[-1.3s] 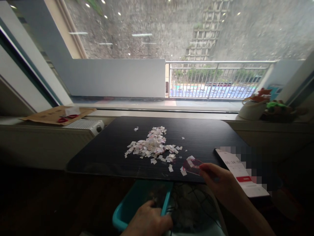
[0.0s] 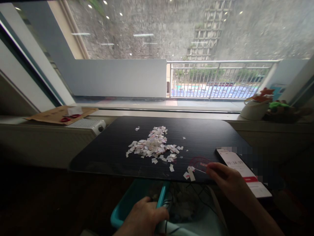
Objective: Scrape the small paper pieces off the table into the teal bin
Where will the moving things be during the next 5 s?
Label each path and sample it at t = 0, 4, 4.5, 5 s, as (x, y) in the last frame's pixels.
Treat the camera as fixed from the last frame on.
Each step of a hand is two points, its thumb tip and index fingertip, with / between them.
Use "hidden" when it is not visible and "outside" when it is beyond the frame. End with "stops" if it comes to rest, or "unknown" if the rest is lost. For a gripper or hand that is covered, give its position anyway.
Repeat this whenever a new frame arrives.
teal plastic bin: (139, 206) (139, 205) (135, 206) (129, 205)
translucent pink protractor: (200, 165) (204, 174) (189, 169) (189, 165)
left hand: outside/(163, 232) outside/(169, 226) outside/(164, 226) outside/(159, 223)
right hand: (208, 170)/(206, 168) (214, 176)/(211, 176) (198, 172)/(194, 168) (197, 168)/(193, 166)

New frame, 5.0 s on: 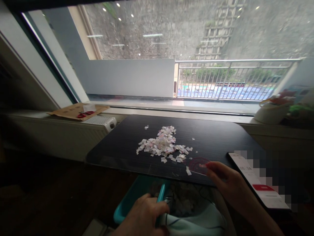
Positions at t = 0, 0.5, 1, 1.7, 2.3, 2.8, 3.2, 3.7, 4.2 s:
teal plastic bin: (140, 200) (143, 200) (140, 201) (147, 203) (157, 200) (162, 196) stops
translucent pink protractor: (199, 167) (202, 172) (194, 158) (193, 158) (188, 159) (184, 165) (182, 168) (184, 159) (181, 159)
left hand: (159, 235)/(168, 221) outside/(172, 225) (161, 235)/(168, 223) outside/(175, 231) (188, 235)/(184, 225) (190, 230)/(188, 217) stops
right hand: (208, 170)/(204, 167) (211, 175)/(208, 174) (203, 160)/(200, 154) (201, 156)/(197, 152) (196, 159)/(192, 154) (192, 164)/(188, 161) (191, 166)/(187, 162) (191, 162)/(188, 158) (190, 163)/(186, 158)

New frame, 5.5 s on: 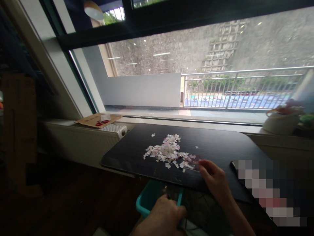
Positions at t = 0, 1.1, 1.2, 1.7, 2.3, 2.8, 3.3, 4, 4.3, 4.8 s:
teal plastic bin: (159, 201) (159, 201) (162, 202) (167, 203) (168, 203) (168, 204) (163, 203) stops
translucent pink protractor: (193, 163) (193, 168) (193, 166) (192, 174) (192, 176) (192, 174) (192, 164) (193, 161) (199, 164) (199, 168)
left hand: outside/(183, 226) outside/(185, 228) outside/(188, 229) outside/(194, 233) outside/(195, 230) outside/(196, 231) outside/(187, 232) stops
right hand: (201, 165)/(198, 164) (202, 168)/(199, 169) (201, 168)/(198, 167) (202, 173)/(198, 173) (201, 175)/(197, 175) (201, 175)/(197, 174) (199, 169)/(197, 166) (201, 167)/(200, 164) (207, 167)/(205, 165) (208, 170)/(205, 170)

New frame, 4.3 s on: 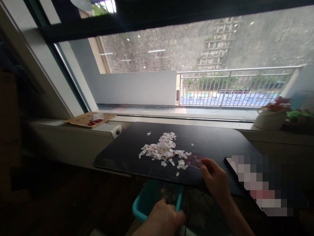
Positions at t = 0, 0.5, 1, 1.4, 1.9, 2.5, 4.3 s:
teal plastic bin: (157, 202) (157, 203) (157, 203) (157, 203) (157, 203) (156, 203) (143, 207)
translucent pink protractor: (195, 161) (194, 165) (193, 165) (192, 166) (193, 165) (194, 170) (194, 181)
left hand: (177, 234)/(183, 230) outside/(183, 230) outside/(182, 231) outside/(181, 231) outside/(180, 231) outside/(179, 230) outside/(171, 228)
right hand: (202, 164)/(200, 162) (203, 167)/(200, 166) (201, 167)/(198, 167) (199, 168)/(196, 167) (200, 166)/(198, 165) (203, 169)/(200, 170) (204, 185)/(201, 184)

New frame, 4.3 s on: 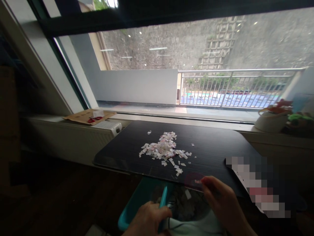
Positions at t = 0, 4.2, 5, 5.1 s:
teal plastic bin: (143, 205) (110, 143) (119, 135) (119, 135)
translucent pink protractor: (194, 181) (278, 210) (218, 133) (217, 133)
pale green cloth with black lines: (189, 213) outside (230, 144) (229, 139)
left hand: outside/(170, 227) (143, 146)/(142, 133) (205, 133)/(203, 130) (207, 130)/(202, 131)
right hand: (204, 185)/(201, 184) (278, 216)/(268, 213) (223, 133)/(219, 137) (223, 132)/(219, 136)

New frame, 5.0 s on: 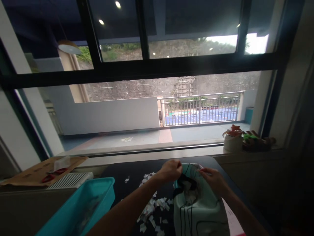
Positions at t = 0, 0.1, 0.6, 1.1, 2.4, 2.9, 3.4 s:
translucent pink protractor: (196, 170) (195, 170) (196, 168) (201, 172) hidden hidden (174, 222)
pale green cloth with black lines: (197, 202) (197, 200) (203, 199) (191, 200) (196, 199) (190, 195) (183, 195)
left hand: (184, 174)/(182, 171) (185, 172)/(181, 172) (186, 162)/(185, 164) (171, 168)/(170, 168) (176, 169)/(175, 170) (161, 155)/(159, 156) (168, 165)/(167, 169)
right hand: (199, 170)/(197, 173) (199, 170)/(198, 172) (202, 168)/(201, 170) (206, 170)/(204, 174) unknown

